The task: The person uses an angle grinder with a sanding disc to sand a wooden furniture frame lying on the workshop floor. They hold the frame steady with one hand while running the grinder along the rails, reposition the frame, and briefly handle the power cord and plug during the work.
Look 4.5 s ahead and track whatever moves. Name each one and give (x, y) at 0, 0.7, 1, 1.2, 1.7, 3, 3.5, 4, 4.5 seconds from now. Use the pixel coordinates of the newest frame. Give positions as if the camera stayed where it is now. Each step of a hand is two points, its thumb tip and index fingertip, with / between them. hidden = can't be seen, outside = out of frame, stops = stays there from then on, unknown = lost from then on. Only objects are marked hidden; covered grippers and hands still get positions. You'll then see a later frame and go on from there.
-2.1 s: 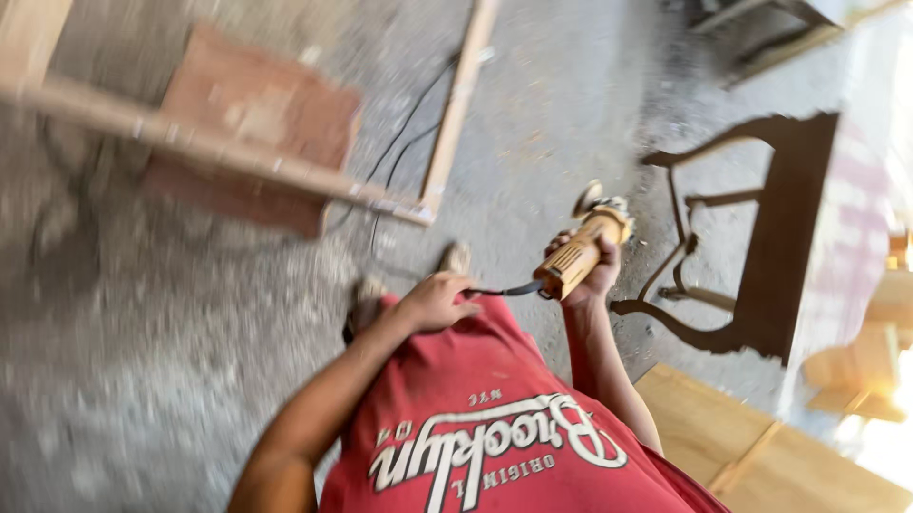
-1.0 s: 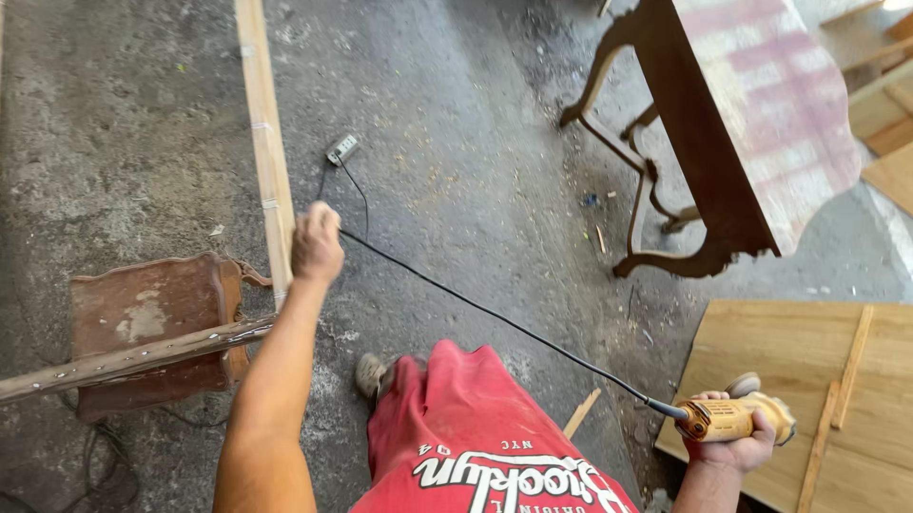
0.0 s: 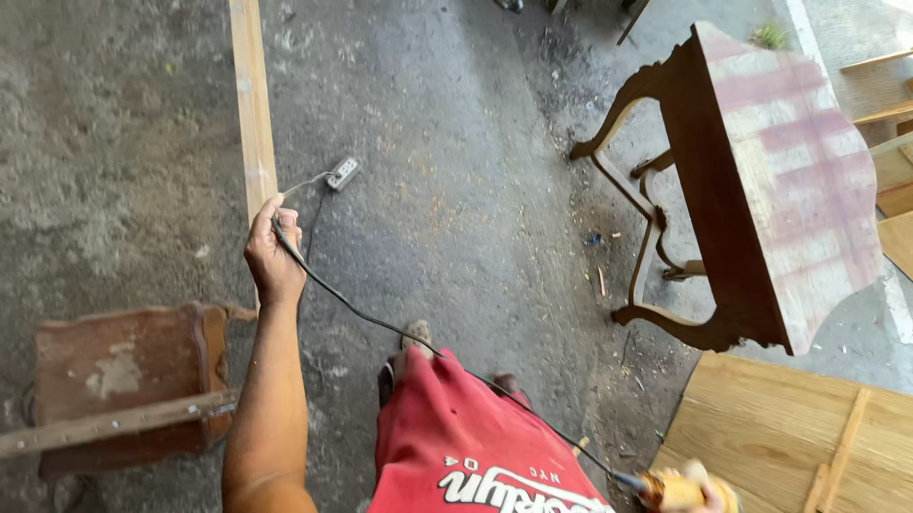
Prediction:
yellow angle grinder: (688, 492) (688, 420) (643, 401) (596, 404) (480, 477) (712, 375) (580, 397) (479, 365) (472, 388)
black power cord with plug: (374, 321) (372, 472) outside outside outside (400, 506) outside (332, 484) (353, 415)
left hand: (289, 212)/(283, 196) (296, 414)/(285, 402) outside outside outside outside outside (290, 506)/(287, 489) (389, 406)/(390, 396)
right hand: (703, 454)/(677, 437) (690, 395)/(667, 396) (637, 380)/(624, 379) (587, 387)/(574, 392) (486, 504)/(466, 476) (732, 377)/(695, 370) (585, 394)/(564, 376) (471, 372)/(467, 373) (467, 389)/(462, 394)

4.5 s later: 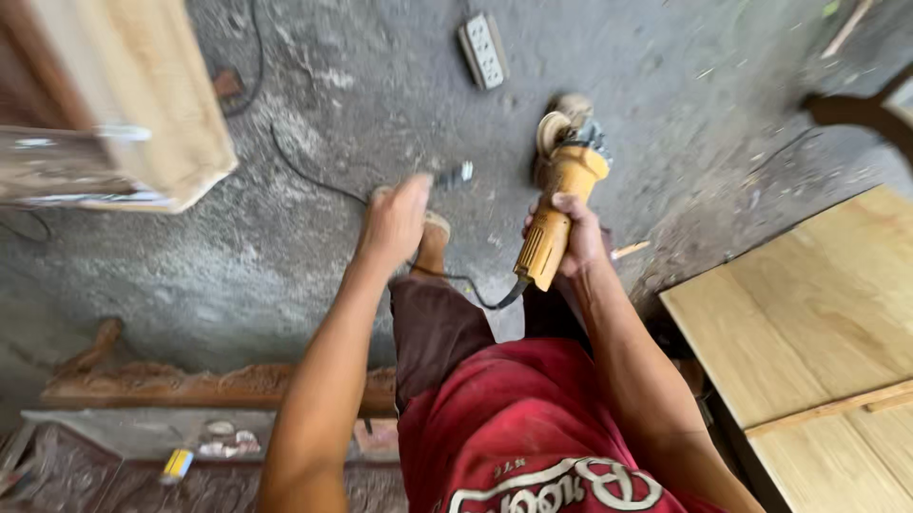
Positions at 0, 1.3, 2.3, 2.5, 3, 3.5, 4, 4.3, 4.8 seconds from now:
yellow angle grinder: (565, 197) (570, 179) (594, 180) (587, 206) (394, 270) outside outside outside outside
white power strip on a wooden base: (482, 51) (482, 51) (444, 192) (362, 303) outside outside outside outside hidden
black power cord with plug: (357, 198) (296, 177) (403, 169) (351, 167) (247, 308) (50, 367) outside outside outside
left hand: (420, 198)/(424, 179) (478, 71)/(469, 79) (435, 219)/(446, 229) (369, 314)/(382, 323) outside outside outside outside unknown
right hand: (559, 199)/(543, 198) (566, 194)/(549, 194) (593, 184)/(578, 183) (586, 194)/(572, 203) (384, 281)/(388, 254) outside outside outside outside

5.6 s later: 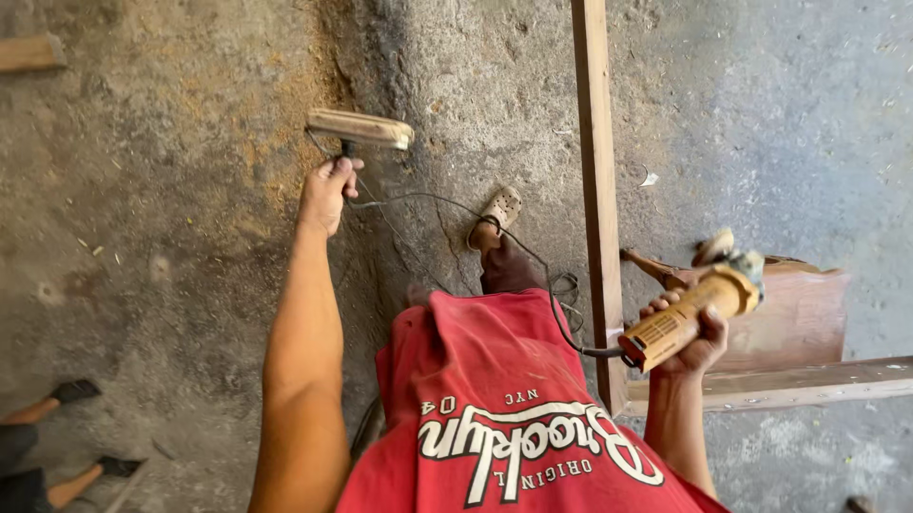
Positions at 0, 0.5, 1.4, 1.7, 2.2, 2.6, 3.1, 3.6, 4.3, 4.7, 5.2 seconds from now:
yellow angle grinder: (695, 309) (600, 229) (511, 273) (504, 253) (502, 221) (526, 269) (526, 361) (529, 371) (547, 312) (555, 272) (550, 316)
white power strip on a wooden base: (359, 128) (405, 105) (454, 100) (449, 94) stops
black power cord with plug: (464, 207) (464, 192) (446, 198) (488, 250) stops
left hand: (350, 159)/(363, 166) (396, 114)/(401, 128) (447, 81)/(445, 86) (438, 90)/(437, 77) (427, 206)/(436, 201) (444, 250)/(484, 239) (449, 358)/(480, 376) (453, 354)/(481, 378) (474, 277)/(504, 303) (594, 189)/(610, 176) (572, 197)/(581, 180)
right hand: (710, 312)/(686, 286) (582, 260)/(586, 247) (489, 282)/(498, 282) (481, 263)/(489, 264) (483, 222)/(486, 222) (508, 267)/(516, 258) (511, 358)/(517, 342) (513, 368)/(520, 355) (529, 296)/(535, 293) (535, 263)/(549, 271) (531, 302)/(546, 311)

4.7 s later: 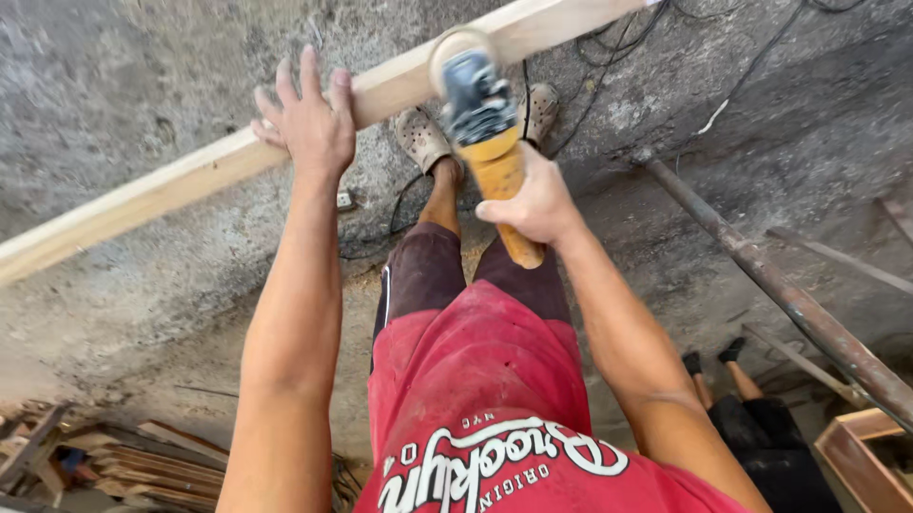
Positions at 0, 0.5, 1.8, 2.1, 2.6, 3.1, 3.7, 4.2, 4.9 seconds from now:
yellow angle grinder: (492, 154) (569, 127) (637, 112) (646, 108) (658, 95) (617, 118) (768, 61) (663, 90) (685, 77)
left hand: (344, 85)/(312, 53) (371, 116)/(342, 92) (363, 112)/(335, 89) (364, 113)/(334, 90) (363, 116)/(331, 91) (356, 116)/(330, 91) (352, 116)/(325, 92) (347, 120)/(320, 93) (346, 120)/(318, 93)
right hand: (483, 207)/(493, 160) (547, 179)/(562, 133) (604, 167)/(614, 133) (610, 160)/(620, 127) (623, 143)/(635, 109) (594, 154)/(605, 116) (732, 75)/(736, 56) (634, 130)/(646, 92) (662, 117)/(674, 75)

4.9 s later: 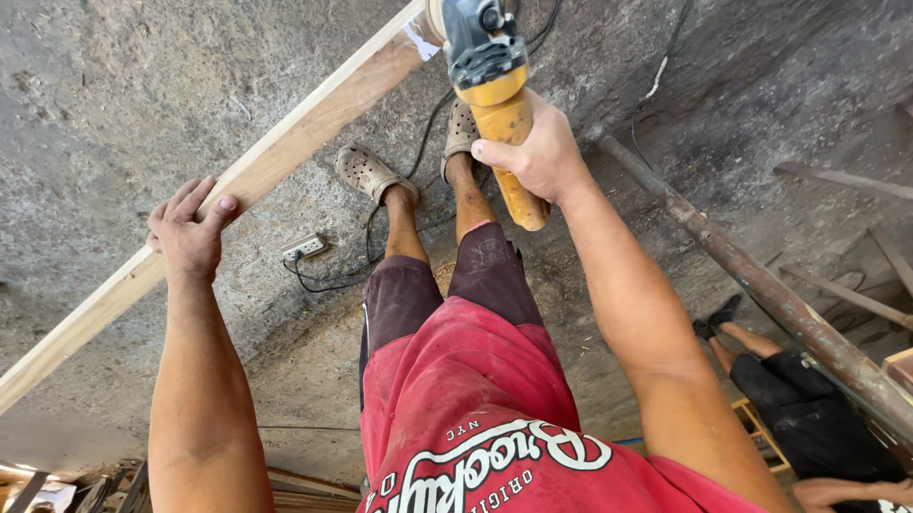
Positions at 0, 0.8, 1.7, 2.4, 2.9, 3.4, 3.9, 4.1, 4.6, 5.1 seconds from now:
yellow angle grinder: (498, 100) (596, 36) (506, 93) (465, 122) (280, 238) (240, 264) (243, 258) (290, 231) (269, 258) (376, 181)
left hand: (237, 201)/(213, 181) (238, 201)/(214, 182) (253, 191)/(227, 175) (247, 173)/(227, 171) (297, 261)/(322, 233) (243, 287)/(285, 260) (250, 274)/(291, 251) (292, 257)/(335, 238) (225, 298)/(239, 293) (189, 231)/(158, 219)
right hand: (485, 144)/(492, 98) (569, 43)/(571, 34) (483, 143)/(488, 112) (458, 170)/(460, 147) (293, 271)/(291, 249) (253, 297)/(255, 269) (253, 290)/(256, 260) (306, 267)/(307, 244) (281, 295)/(279, 262) (369, 222)/(375, 198)

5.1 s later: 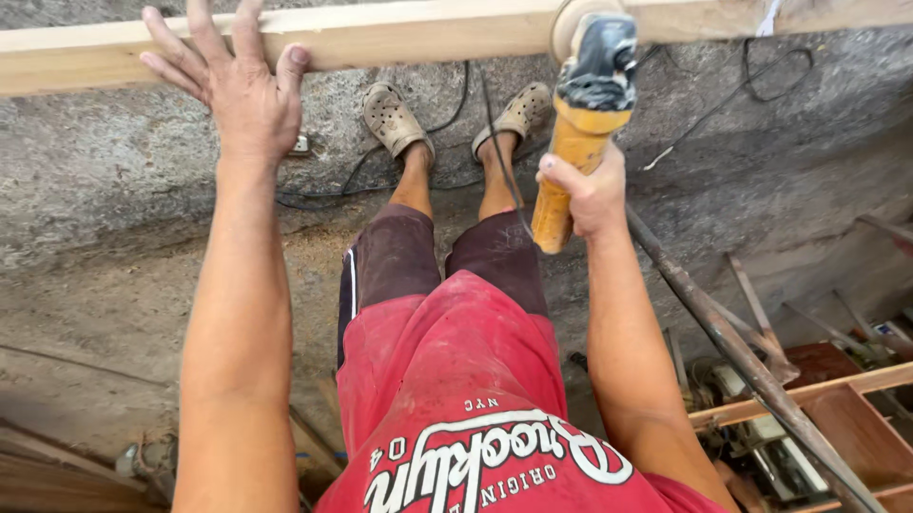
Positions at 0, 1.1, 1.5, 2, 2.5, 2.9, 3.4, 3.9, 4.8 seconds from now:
yellow angle grinder: (585, 125) (662, 119) (738, 123) (647, 132) (832, 121) (657, 122) (674, 122) (416, 148) (879, 108)
left hand: (309, 48)/(260, 4) (265, 53)/(226, 14) (253, 53)/(214, 14) (362, 36)/outside (404, 43)/(382, 15) (408, 54)/(394, 18) (212, 80)/(111, 7) (194, 89)/(149, 44) unknown
right hand: (549, 160)/(559, 140) (628, 146)/(635, 125) (712, 136)/(710, 118) (622, 166)/(636, 130) (806, 127)/(802, 118) (638, 163)/(652, 127) (633, 166)/(633, 138) (409, 197)/(422, 162) (855, 126)/(835, 127)

